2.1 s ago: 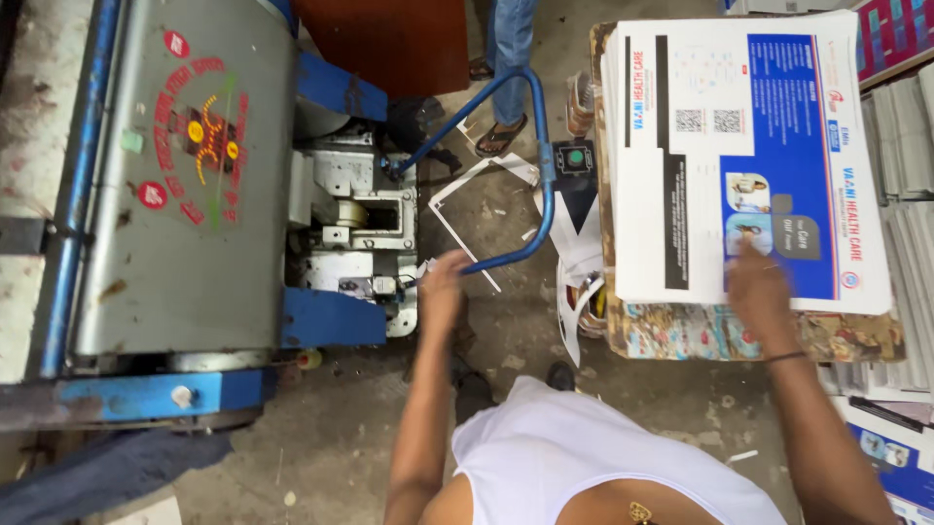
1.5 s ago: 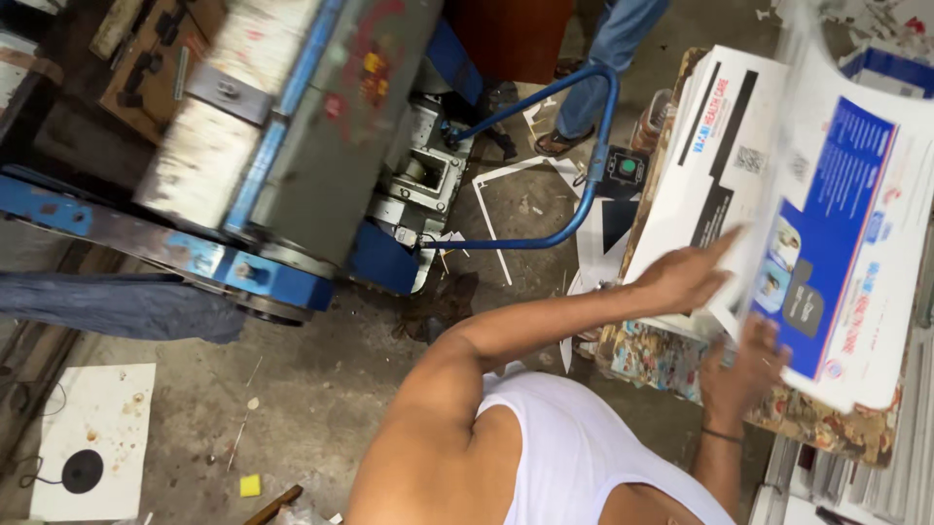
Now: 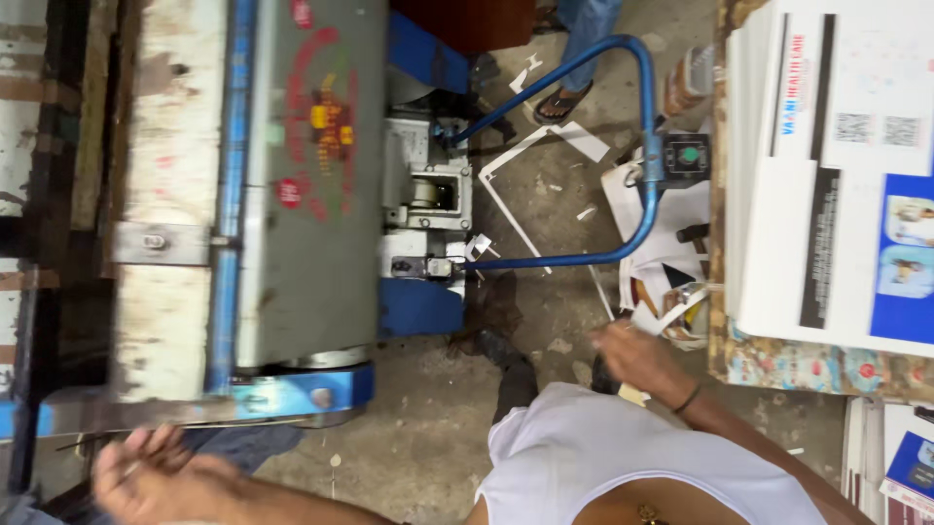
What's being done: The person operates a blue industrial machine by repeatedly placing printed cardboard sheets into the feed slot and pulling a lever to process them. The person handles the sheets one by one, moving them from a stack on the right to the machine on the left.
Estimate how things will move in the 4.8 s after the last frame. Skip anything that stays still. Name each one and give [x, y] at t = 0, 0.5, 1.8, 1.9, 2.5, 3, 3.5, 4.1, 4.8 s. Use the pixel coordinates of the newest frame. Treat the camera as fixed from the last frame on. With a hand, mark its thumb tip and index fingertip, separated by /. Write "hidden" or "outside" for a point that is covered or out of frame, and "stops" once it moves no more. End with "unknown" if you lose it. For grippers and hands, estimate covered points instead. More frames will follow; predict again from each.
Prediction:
printed cardboard sheet: [861, 182] outside [829, 230] [841, 229] outside outside outside [352, 111] hidden
left hand: [137, 436]/[133, 424] [698, 268]/[686, 245] [692, 391]/[710, 356] [696, 394]/[712, 359] [671, 374]/[675, 344] [694, 257]/[688, 241] [691, 302]/[699, 244] [305, 235]/[300, 224] [110, 380]/[99, 373]
right hand: [611, 344]/[598, 331] [888, 292]/outside [785, 291]/[810, 278] [793, 291]/[816, 278] [848, 302]/[845, 261] [839, 347]/[859, 317] [815, 341]/[852, 303] [488, 233]/[461, 207] [896, 268]/[893, 263]

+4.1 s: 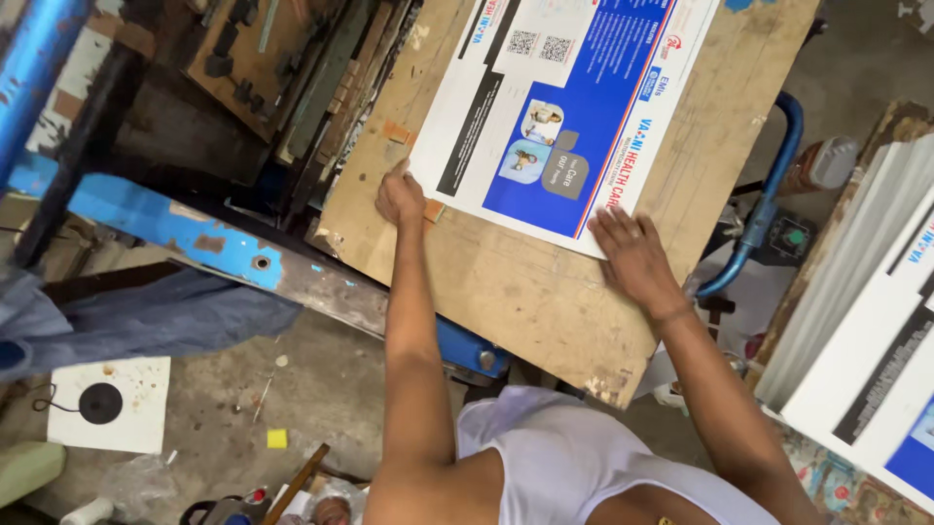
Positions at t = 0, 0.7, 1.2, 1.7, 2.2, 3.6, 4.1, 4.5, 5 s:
printed cardboard sheet: [883, 357] [883, 357] outside outside [885, 216] hidden hidden [507, 188] hidden
printed cardboard sheet: hidden hidden hidden outside outside outside outside outside [583, 131]
left hand: [407, 172]/[407, 159] [213, 250]/[205, 239] [707, 368]/[730, 347] outside [621, 234]/[635, 212] [635, 331]/[653, 311] outside [751, 347]/[786, 323] [416, 186]/[413, 176]
right hand: [612, 264]/[600, 226] outside outside [895, 513]/outside [831, 377]/[851, 342] outside [894, 498]/outside [876, 460]/outside [651, 279]/[639, 251]

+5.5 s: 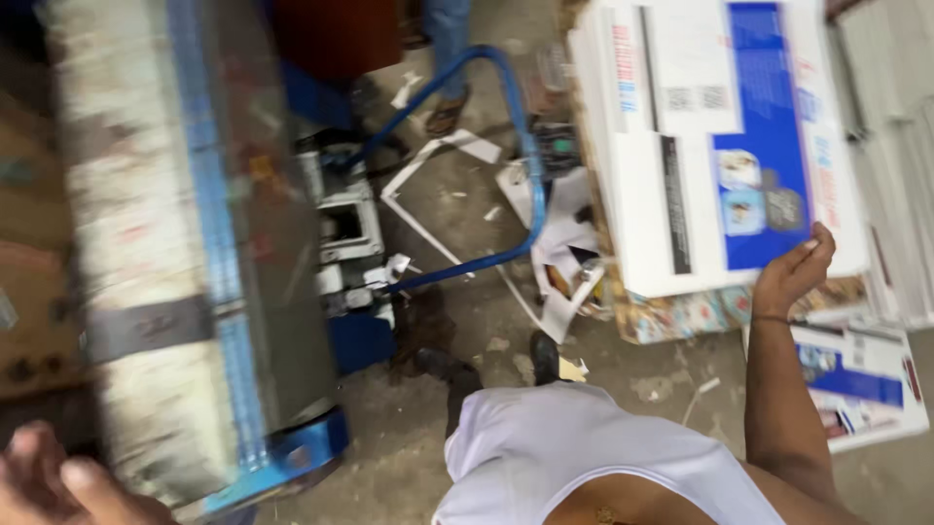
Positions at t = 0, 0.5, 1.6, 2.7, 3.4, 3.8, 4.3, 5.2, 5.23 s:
printed cardboard sheet: [722, 139] [768, 182] [357, 188] hidden hidden [181, 329] hidden hidden hidden
printed cardboard sheet: hidden hidden [711, 168] [711, 168] [777, 165] [637, 187] [286, 167] hidden hidden
left hand: [115, 438]/[52, 422] [622, 281]/[601, 252] [324, 254]/[315, 233] [102, 486]/[78, 466] [691, 257]/[668, 218] [540, 270]/[543, 241] [231, 291]/[226, 280] [226, 409]/[208, 388] [259, 383]/[247, 364]
right hand: [812, 236]/[816, 222] [853, 247]/[859, 237] [549, 247]/[536, 217] [811, 207]/[820, 208] [707, 315]/[727, 270] [685, 290]/[723, 259] [411, 256]/[380, 237] [595, 349]/[581, 341] [613, 336]/[602, 329]

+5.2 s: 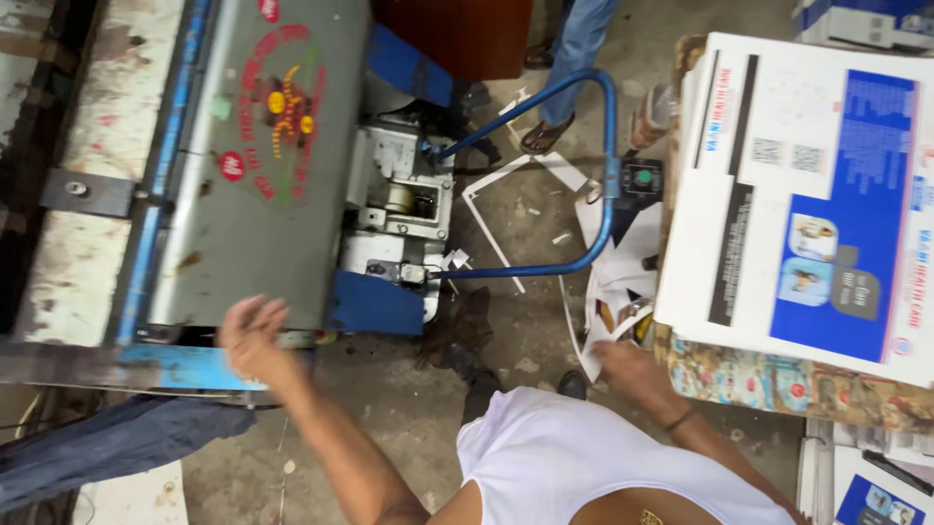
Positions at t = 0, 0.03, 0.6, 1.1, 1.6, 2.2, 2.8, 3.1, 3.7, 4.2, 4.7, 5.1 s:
printed cardboard sheet: [810, 204] [810, 204] [811, 160] [699, 124] [403, 121] hidden hidden hidden hidden hidden hidden hidden
printed cardboard sheet: hidden hidden hidden [705, 183] [705, 183] [705, 183] [821, 207] [866, 205] [514, 102] [362, 129] hidden hidden
printed cardboard sheet: hidden hidden hidden hidden hidden hidden hidden hidden [798, 196] [798, 196] [798, 196] [787, 173]
left hand: [256, 325]/[245, 302] [290, 309]/[284, 289] [706, 287]/[679, 248] [516, 246]/[528, 214] [276, 236]/[273, 228] [91, 370]/[86, 365] [614, 285]/[623, 261] [726, 273]/[699, 226] [400, 211]/[398, 191] [263, 232]/[256, 228] [148, 344]/[150, 339] [473, 242]/[478, 228]
right hand: [622, 356]/[608, 345] [644, 348]/[633, 338] [731, 339]/[764, 295] [700, 309]/[739, 272] [432, 232]/[411, 211] [558, 299]/[552, 291] [874, 286]/[899, 272] [742, 332]/[763, 294] [620, 242]/[613, 216] [490, 231]/[470, 221] [573, 312]/[571, 305] [815, 264]/[809, 252]

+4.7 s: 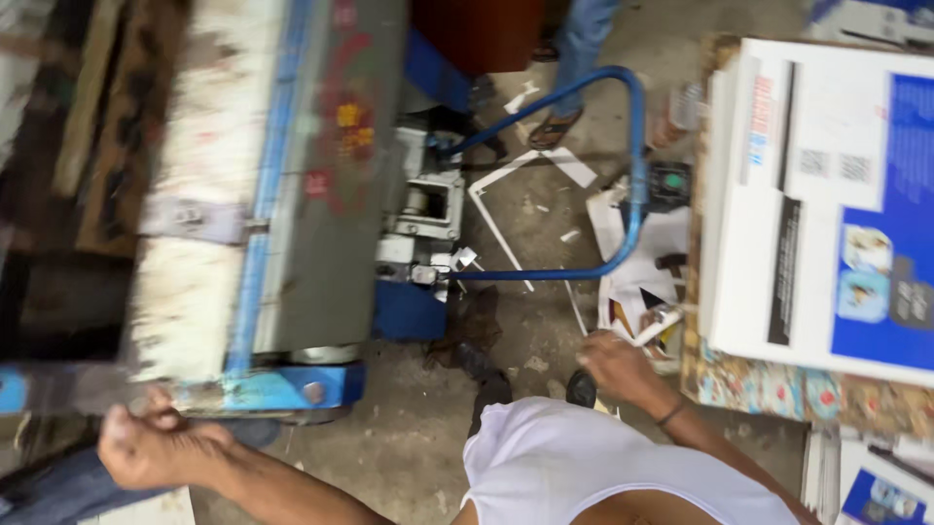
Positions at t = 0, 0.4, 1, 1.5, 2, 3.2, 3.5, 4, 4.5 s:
printed cardboard sheet: [839, 204] [810, 210] [890, 212] [576, 115] [378, 146] hidden hidden hidden hidden
printed cardboard sheet: hidden hidden [772, 235] [772, 235] [772, 235] [915, 240] [925, 260] [524, 128] [366, 144]
left hand: [132, 405]/[134, 400] [489, 288]/[495, 272] [819, 327]/[823, 271] [412, 242]/[409, 220] [257, 252]/[257, 247] [768, 334]/[738, 292] [852, 346]/[863, 287] [388, 239]/[381, 222] [269, 251]/[266, 252]
right hand: [591, 358]/[588, 351] [847, 316]/[840, 303] [803, 369]/[842, 337] [633, 278]/[625, 246] [504, 269]/[499, 257] [806, 354]/[848, 315] [839, 375]/[875, 347] [598, 271]/[581, 238] [541, 277]/[537, 267]

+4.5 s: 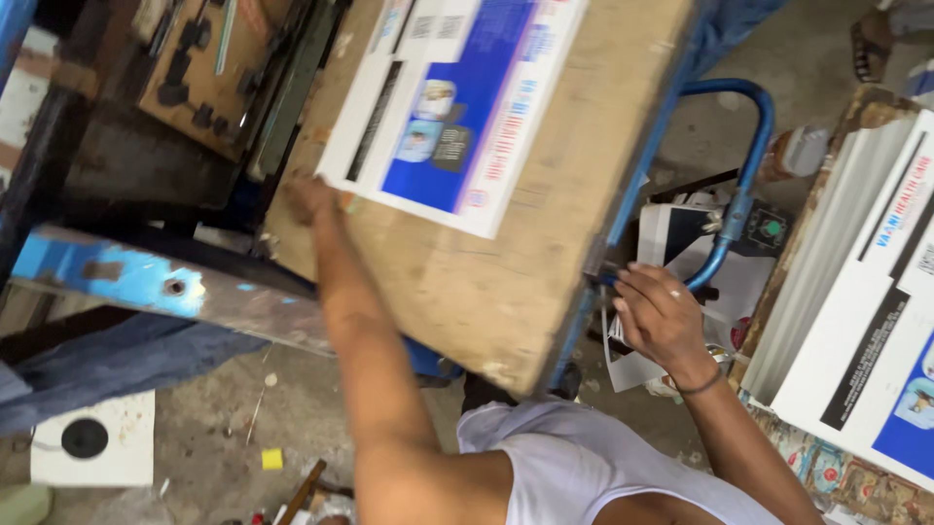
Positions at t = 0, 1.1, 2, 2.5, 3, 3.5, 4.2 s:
printed cardboard sheet: [868, 328] outside [603, 127] [434, 115] stops
printed cardboard sheet: hidden hidden [884, 309] [884, 309] [884, 309] [913, 297] [834, 192]
left hand: [317, 177]/[313, 177] [792, 395]/[770, 345] [440, 193]/[443, 174] [303, 178]/[293, 177] [364, 308]/[359, 292] [776, 377]/[758, 330] [682, 280]/[702, 252]
right hand: [619, 299]/[619, 288] [867, 439]/[923, 423] [653, 287]/[632, 249] [668, 294]/[669, 287] [651, 426]/[634, 411] [926, 431]/outside [826, 383]/[881, 371]

